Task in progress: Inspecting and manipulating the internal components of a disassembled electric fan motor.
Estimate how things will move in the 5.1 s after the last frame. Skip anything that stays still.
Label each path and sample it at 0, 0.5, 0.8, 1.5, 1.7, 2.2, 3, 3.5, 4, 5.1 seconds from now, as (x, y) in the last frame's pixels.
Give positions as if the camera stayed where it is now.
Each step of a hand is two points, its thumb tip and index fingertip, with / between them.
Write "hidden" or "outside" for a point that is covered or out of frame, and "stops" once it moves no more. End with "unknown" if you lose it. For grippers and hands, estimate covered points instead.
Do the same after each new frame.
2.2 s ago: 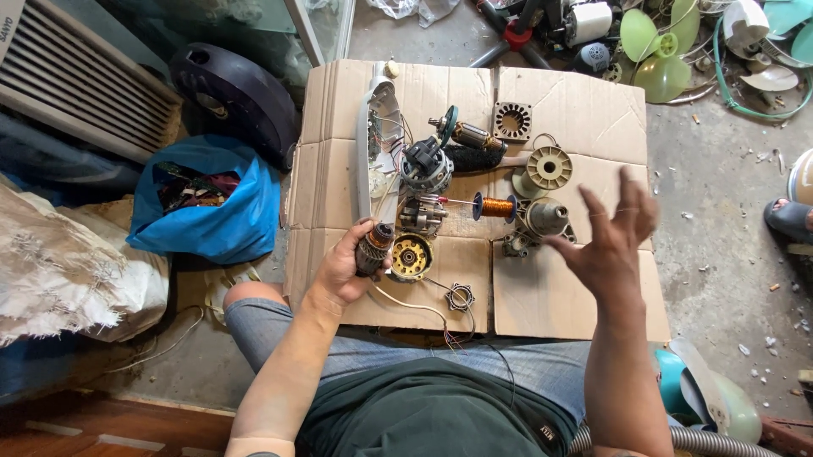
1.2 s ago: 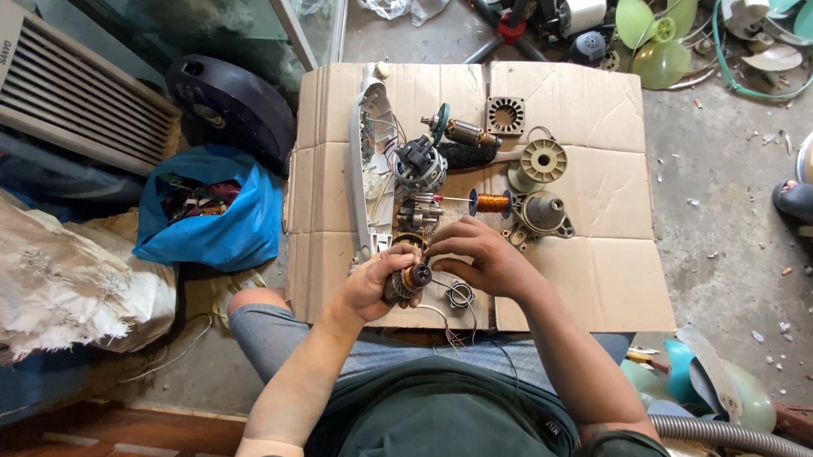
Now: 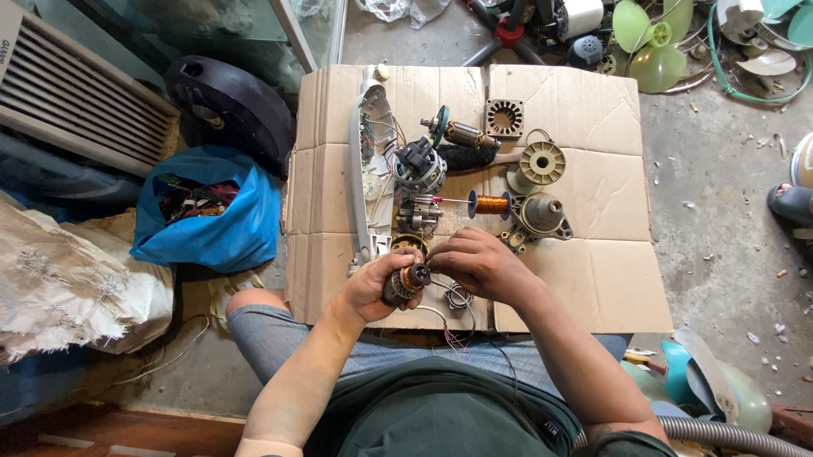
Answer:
copper-wound motor armature with black end cap: (406, 283) (416, 288) (427, 287) (419, 280) (418, 282) (417, 286) (417, 288) (417, 286) (417, 285) (412, 282)
left hand: (408, 255)/(417, 260) (416, 260)/(422, 264) (425, 262)/(431, 265) (419, 253)/(424, 259) (416, 253)/(423, 259) (418, 257)/(424, 263) (418, 257)/(426, 263) (419, 257)/(427, 263) (419, 256)/(427, 262) (412, 253)/(417, 258)
right hand: (435, 266)/(429, 268) (435, 253)/(433, 248) (436, 242)/(436, 238) (450, 247)/(432, 230) (450, 250)/(436, 234) (459, 243)/(445, 249) (465, 242)/(454, 248) (466, 245)/(454, 249) (458, 245)/(452, 245) (515, 199)/(519, 202)

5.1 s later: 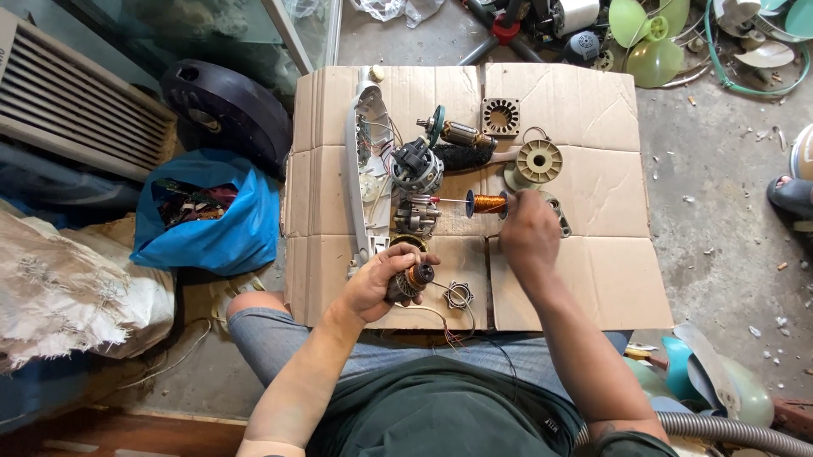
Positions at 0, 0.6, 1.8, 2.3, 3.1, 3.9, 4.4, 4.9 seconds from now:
copper-wound motor armature with black end cap: (410, 282) (399, 272) (409, 270) (404, 265) (422, 289) (409, 278) (412, 282) (412, 284)
left hand: (410, 253)/(416, 258) (396, 245)/(401, 250) (406, 243)/(413, 248) (396, 240)/(403, 244) (422, 261)/(429, 268) (408, 250)/(417, 253) (412, 253)/(420, 258) (413, 256)/(421, 261)
right hand: (513, 197)/(517, 200) (476, 243)/(479, 233) (470, 248)/(469, 236) (460, 266)/(462, 261) (472, 242)/(474, 235) (471, 239)/(475, 247) (466, 241)/(465, 235) (464, 242)/(467, 248)

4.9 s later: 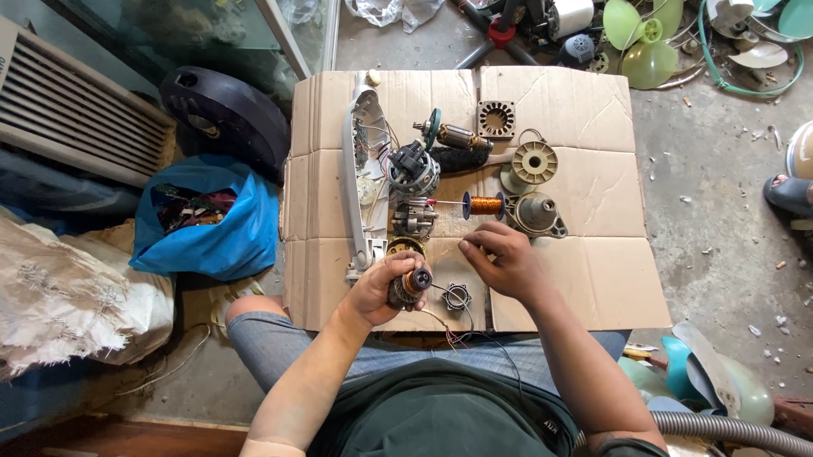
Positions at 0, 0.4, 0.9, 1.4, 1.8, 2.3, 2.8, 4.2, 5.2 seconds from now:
copper-wound motor armature with black end cap: (409, 287) (413, 291) (410, 281) (403, 274) (403, 274) (400, 274) (386, 266) (388, 283) (412, 280)
left hand: (410, 259)/(418, 264) (413, 263)/(421, 269) (408, 251)/(416, 259) (398, 248)/(404, 253) (396, 249)/(401, 252) (393, 248)/(399, 251) (380, 239)/(386, 242) (400, 262)/(407, 262) (407, 252)/(417, 256)
right hand: (460, 244)/(463, 250) (460, 244)/(458, 248) (463, 248)/(476, 255) (480, 255)/(502, 261) (482, 232)/(507, 247) (481, 229)/(496, 247) (490, 240)/(490, 210) (513, 239)/(523, 216) (434, 269)/(430, 273)

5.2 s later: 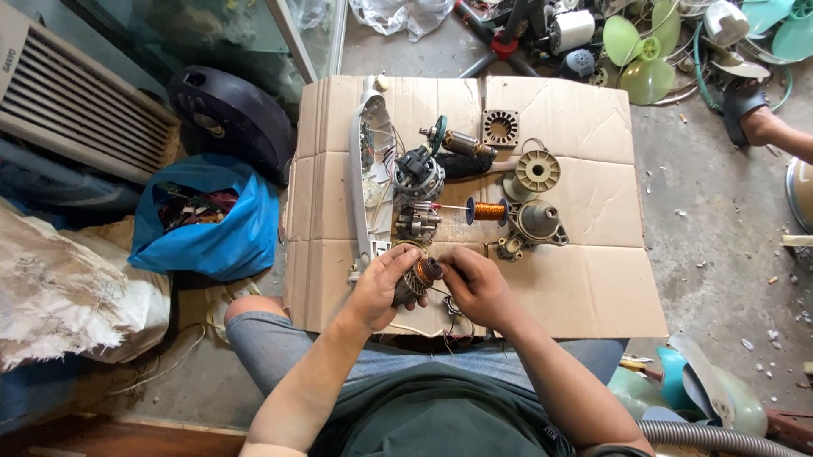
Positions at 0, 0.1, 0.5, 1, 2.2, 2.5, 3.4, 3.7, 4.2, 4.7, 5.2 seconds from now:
copper-wound motor armature with black end cap: (417, 279) (417, 278) (430, 286) (431, 291) (408, 272) (409, 272) (394, 269) (394, 267) (399, 267) stops
left hand: (413, 251)/(422, 256) (410, 247)/(422, 255) (451, 316)/(433, 278) (447, 315)/(437, 278) (430, 284)/(421, 269) (433, 281)/(422, 266) (417, 275)/(406, 259) (419, 271)/(405, 256) (424, 270)/(410, 254) stops
right hand: (439, 270)/(435, 273) (441, 273)/(438, 275) (452, 289)/(458, 287) (451, 275)/(456, 280) (462, 276)/(455, 268) (461, 275)/(449, 274) (524, 243)/(516, 249) (505, 255)/(518, 207) (451, 277)/(450, 273) (464, 266)/(456, 286) (457, 278)/(454, 277)

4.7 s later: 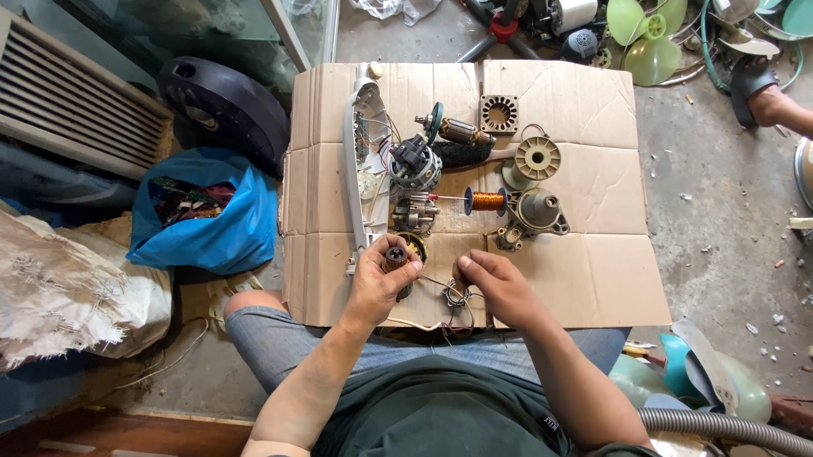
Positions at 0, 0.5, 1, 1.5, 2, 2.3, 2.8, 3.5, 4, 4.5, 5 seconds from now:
copper-wound motor armature with black end cap: (396, 263) (399, 264) (400, 264) (403, 267) (408, 266) (421, 283) (406, 269) (425, 280) (382, 265) (382, 258) (379, 256)
left hand: (422, 265)/(406, 251) (424, 265)/(408, 250) (427, 268)/(412, 252) (426, 272)/(414, 256) (429, 275)/(419, 259) (436, 299)/(436, 283) (429, 273)/(418, 259) (441, 299)/(440, 280) (404, 278)/(398, 261) (406, 266)/(395, 251) (401, 260)/(389, 247)
right hand: (462, 261)/(454, 281) (454, 273)/(451, 272) (476, 250)/(482, 273) (465, 264)/(452, 253) (431, 303)/(433, 282) (527, 210)/(516, 215) (486, 242)/(495, 219) (480, 248)/(472, 250) (591, 202)/(598, 195) (529, 210)/(577, 198) (535, 229)/(572, 205)

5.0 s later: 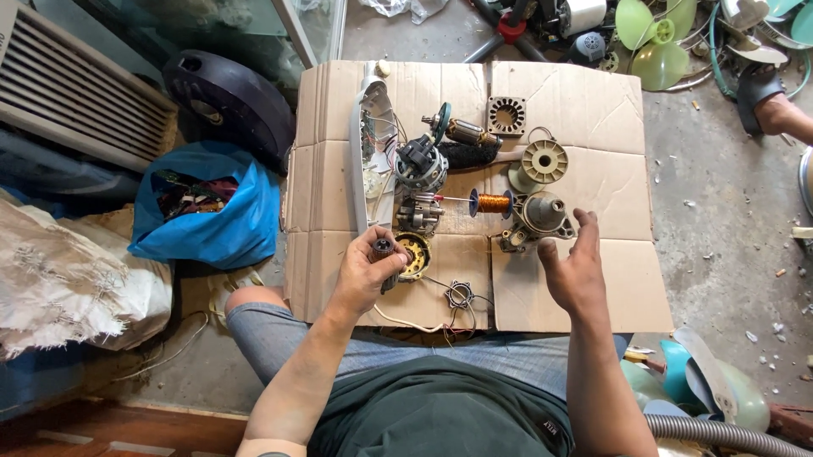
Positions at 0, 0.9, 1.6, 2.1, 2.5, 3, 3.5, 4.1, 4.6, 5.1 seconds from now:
copper-wound motor armature with black end cap: (382, 255) (425, 278) (418, 276) (432, 296) (425, 281) (423, 281) (423, 282) (428, 282) stops
left hand: (404, 259)/(392, 247) (445, 289)/(442, 275) (436, 280)/(433, 274) (449, 301)/(446, 270) (443, 280)/(438, 266) (416, 260)/(425, 254) (416, 255)/(422, 254) (424, 265)/(428, 256) (431, 262)/(430, 252) (442, 273)/(448, 263)
right hand: (541, 232)/(578, 209) (460, 291)/(454, 272) (492, 262)/(493, 257) (470, 266)/(470, 266) (476, 280)/(478, 283) (480, 272)/(479, 277) (484, 265)/(483, 270) (479, 262)/(478, 264) (460, 272)/(460, 272) (470, 265)/(468, 265)

